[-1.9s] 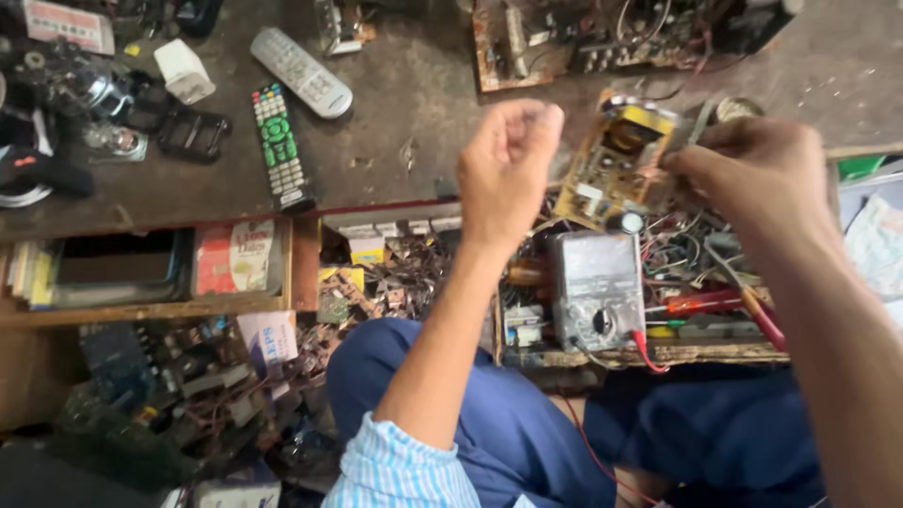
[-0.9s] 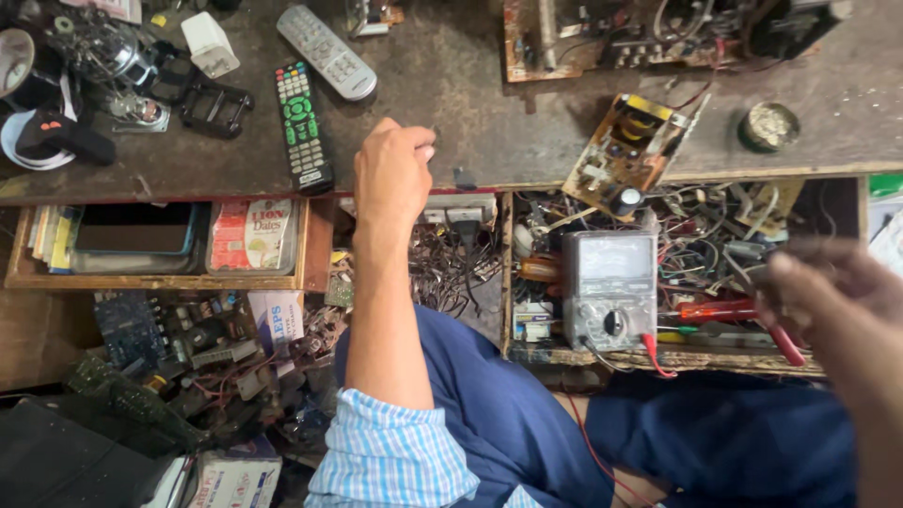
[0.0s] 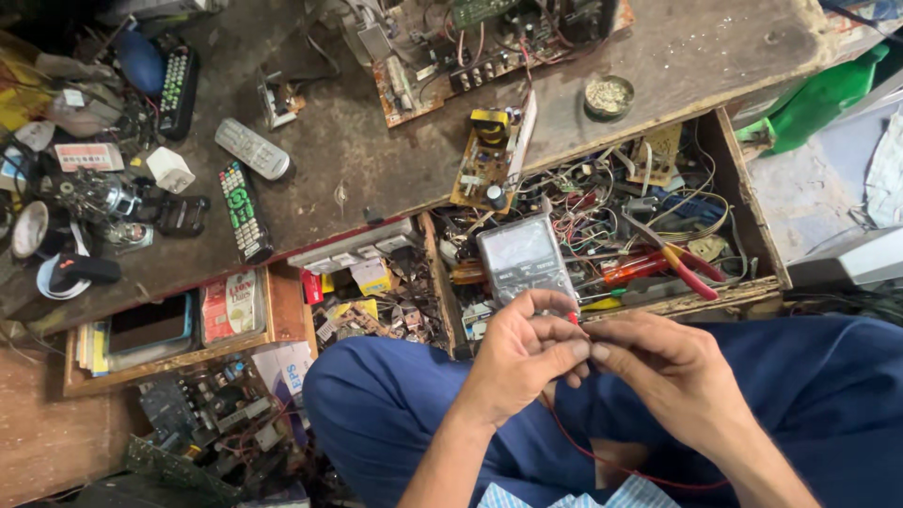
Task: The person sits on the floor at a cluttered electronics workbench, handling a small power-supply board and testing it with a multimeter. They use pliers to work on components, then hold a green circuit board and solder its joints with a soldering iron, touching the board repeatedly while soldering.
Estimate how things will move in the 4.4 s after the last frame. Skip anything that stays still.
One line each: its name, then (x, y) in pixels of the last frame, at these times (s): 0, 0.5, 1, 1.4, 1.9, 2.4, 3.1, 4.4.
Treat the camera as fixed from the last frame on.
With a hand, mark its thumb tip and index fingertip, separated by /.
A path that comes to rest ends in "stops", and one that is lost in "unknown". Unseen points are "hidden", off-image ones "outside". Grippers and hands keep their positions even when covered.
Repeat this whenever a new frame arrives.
small power-supply board with yellow transformer: (490, 161) (490, 161) (490, 161) (516, 161) (516, 157) (504, 162) (478, 172) (497, 166)
left hand: (581, 344)/(575, 308) (604, 296)/(595, 275) (506, 200)/(460, 183) (486, 210)/(497, 214) (484, 196)/(494, 197) (485, 206)/(479, 203) (466, 203)/(458, 200) (461, 201)/(456, 198)
right hand: (602, 357)/(592, 331) (642, 340)/(641, 322) (670, 308)/(668, 282) (645, 303)/(642, 284) (662, 317)/(658, 299) (619, 194)/(626, 191) (568, 184)/(569, 181) (564, 198)/(547, 178)

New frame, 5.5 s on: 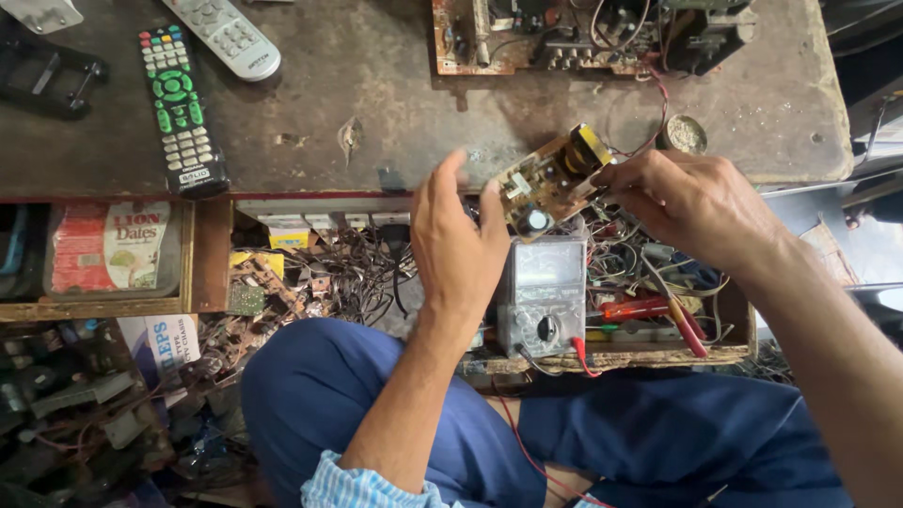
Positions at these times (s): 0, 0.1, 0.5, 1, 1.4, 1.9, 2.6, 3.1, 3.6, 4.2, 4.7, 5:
small power-supply board with yellow transformer: (553, 183) (560, 182) (558, 170) (577, 169) (556, 182) (549, 184) (567, 199) (585, 227) (592, 233) (599, 235) (601, 230) (601, 202)
left hand: (496, 187)/(470, 153) (528, 197)/(504, 149) (582, 221)/(580, 169) (576, 193)/(583, 166) (560, 217)/(560, 182) (563, 233)/(562, 199) (552, 198)/(552, 179) (577, 210)/(581, 199) (580, 220)/(585, 207) (583, 222)/(590, 207) (607, 238)/(611, 187) (590, 219)/(600, 170)
right hand: (616, 199)/(622, 178) (616, 205)/(622, 179) (608, 210)/(618, 181) (616, 204)/(637, 182) (587, 222)/(627, 169) (580, 213)/(596, 182) (580, 208)/(593, 175) (620, 216)/(619, 181) (623, 225)/(621, 186) (633, 226)/(633, 187) (619, 225)/(624, 188) (608, 223)/(635, 166)

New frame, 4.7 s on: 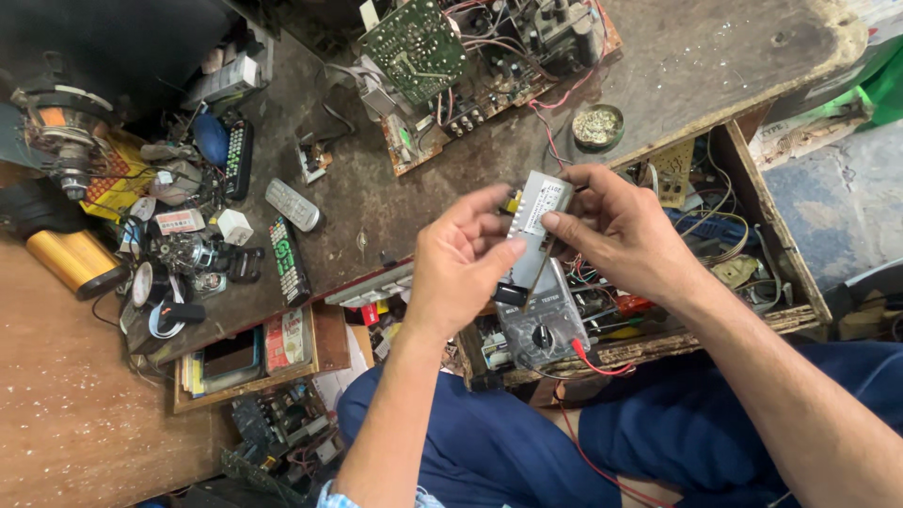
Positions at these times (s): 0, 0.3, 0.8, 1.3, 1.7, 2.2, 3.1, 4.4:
small power-supply board with yellow transformer: (531, 233) (525, 209) (493, 180) (502, 176) (499, 181) (481, 190) (487, 199) (485, 200)
left hand: (521, 242)/(515, 197) (514, 229)/(497, 190) (516, 200)/(503, 187) (550, 200)/(539, 186) (543, 198)/(536, 197) (521, 210)/(506, 186) stops
right hand: (552, 221)/(557, 184) (542, 223)/(564, 160) (590, 201)/(596, 165) (374, 236)/(372, 226) (377, 240)/(378, 234) (347, 244)/(352, 236) (567, 200)/(566, 197) (568, 201)/(571, 192)

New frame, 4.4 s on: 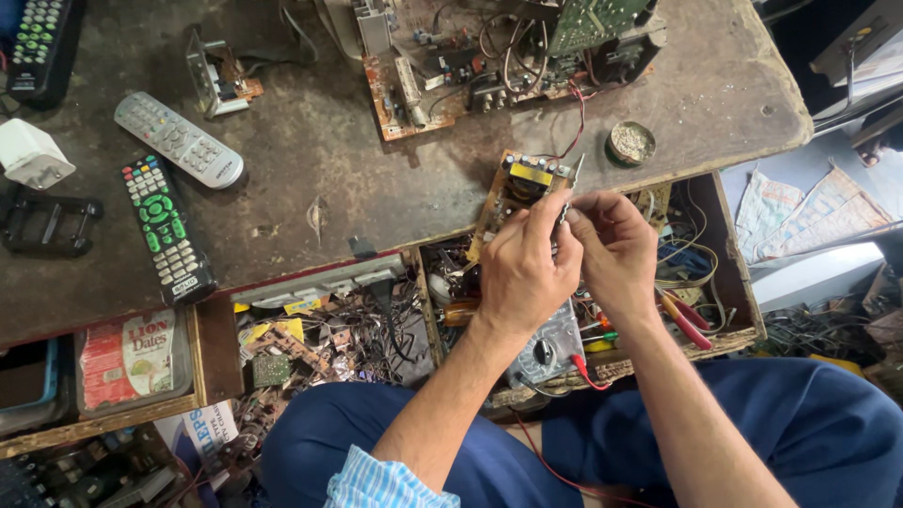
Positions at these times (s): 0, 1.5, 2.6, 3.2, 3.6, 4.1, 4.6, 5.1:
right hand: (572, 214)/(575, 205) (589, 220)/(584, 204) (572, 207)/(574, 199) (584, 198)/(575, 205) (582, 200)/(578, 202) (580, 202)/(578, 200) stops

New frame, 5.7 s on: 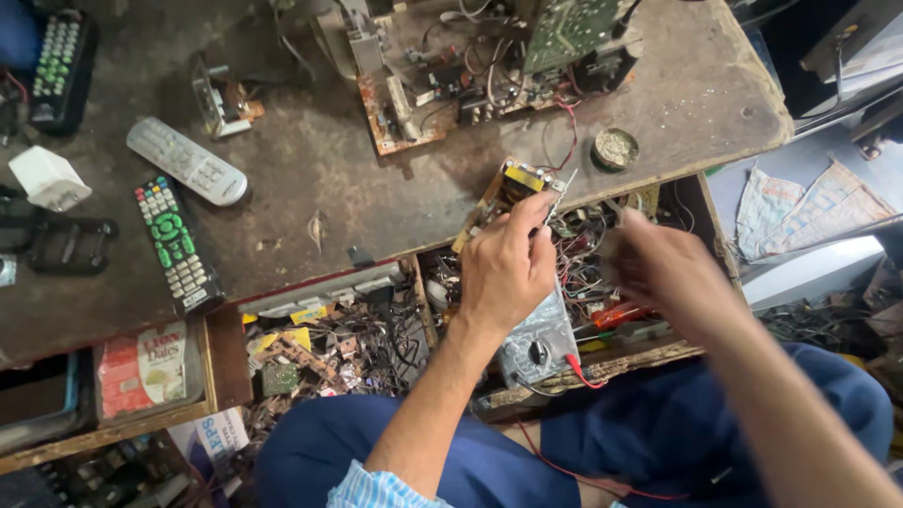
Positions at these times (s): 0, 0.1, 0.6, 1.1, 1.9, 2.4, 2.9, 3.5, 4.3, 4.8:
small power-supply board with yellow transformer: (514, 196) (515, 196) (513, 186) (495, 183) (510, 180) (505, 187) stops
left hand: (539, 231)/(546, 195) (541, 228)/(548, 207) (509, 205)/(513, 185) (490, 203)/(486, 173) (513, 205)/(510, 187) (519, 211)/(514, 194) stops
right hand: (640, 225)/(621, 257) (767, 245)/(752, 284) (868, 334)/(845, 351) (848, 347)/(835, 353) (826, 372)/(834, 367) (631, 310)/(643, 276) (572, 234)/(576, 222) (544, 210)/(544, 202) (640, 334)/(683, 292) (646, 346)/(694, 292)

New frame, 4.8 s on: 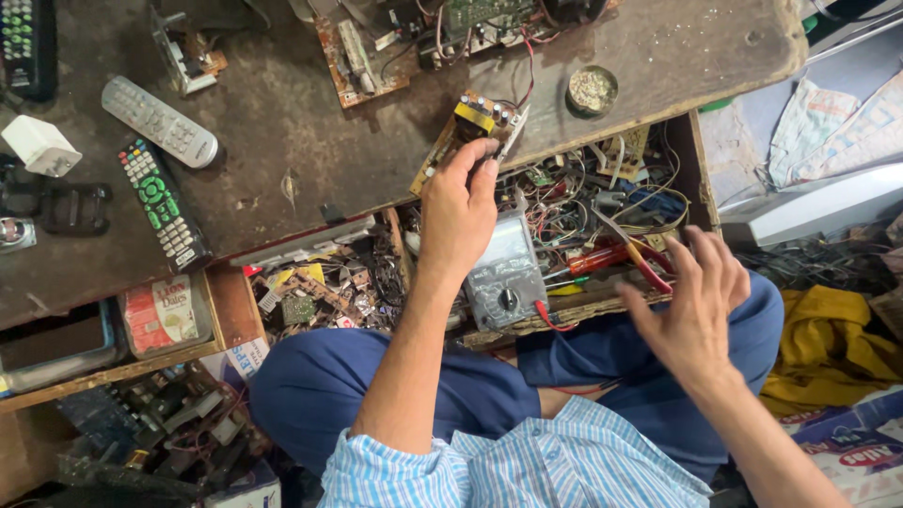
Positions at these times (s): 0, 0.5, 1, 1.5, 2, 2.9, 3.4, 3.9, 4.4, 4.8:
long-nose pliers with red and yellow handles: (635, 253) (682, 214) (593, 221) (568, 183) (554, 183) (550, 181) (545, 182) (562, 192) (553, 182) (546, 177)
right hand: (622, 290)/(673, 239) (660, 227)/(651, 222) (579, 229)/(592, 205) (576, 209)/(580, 163) (555, 201)/(564, 161) (552, 201)/(557, 162) (541, 203)/(557, 186) (556, 199)/(547, 216) (561, 206)/(562, 163) (555, 200)/(560, 157)

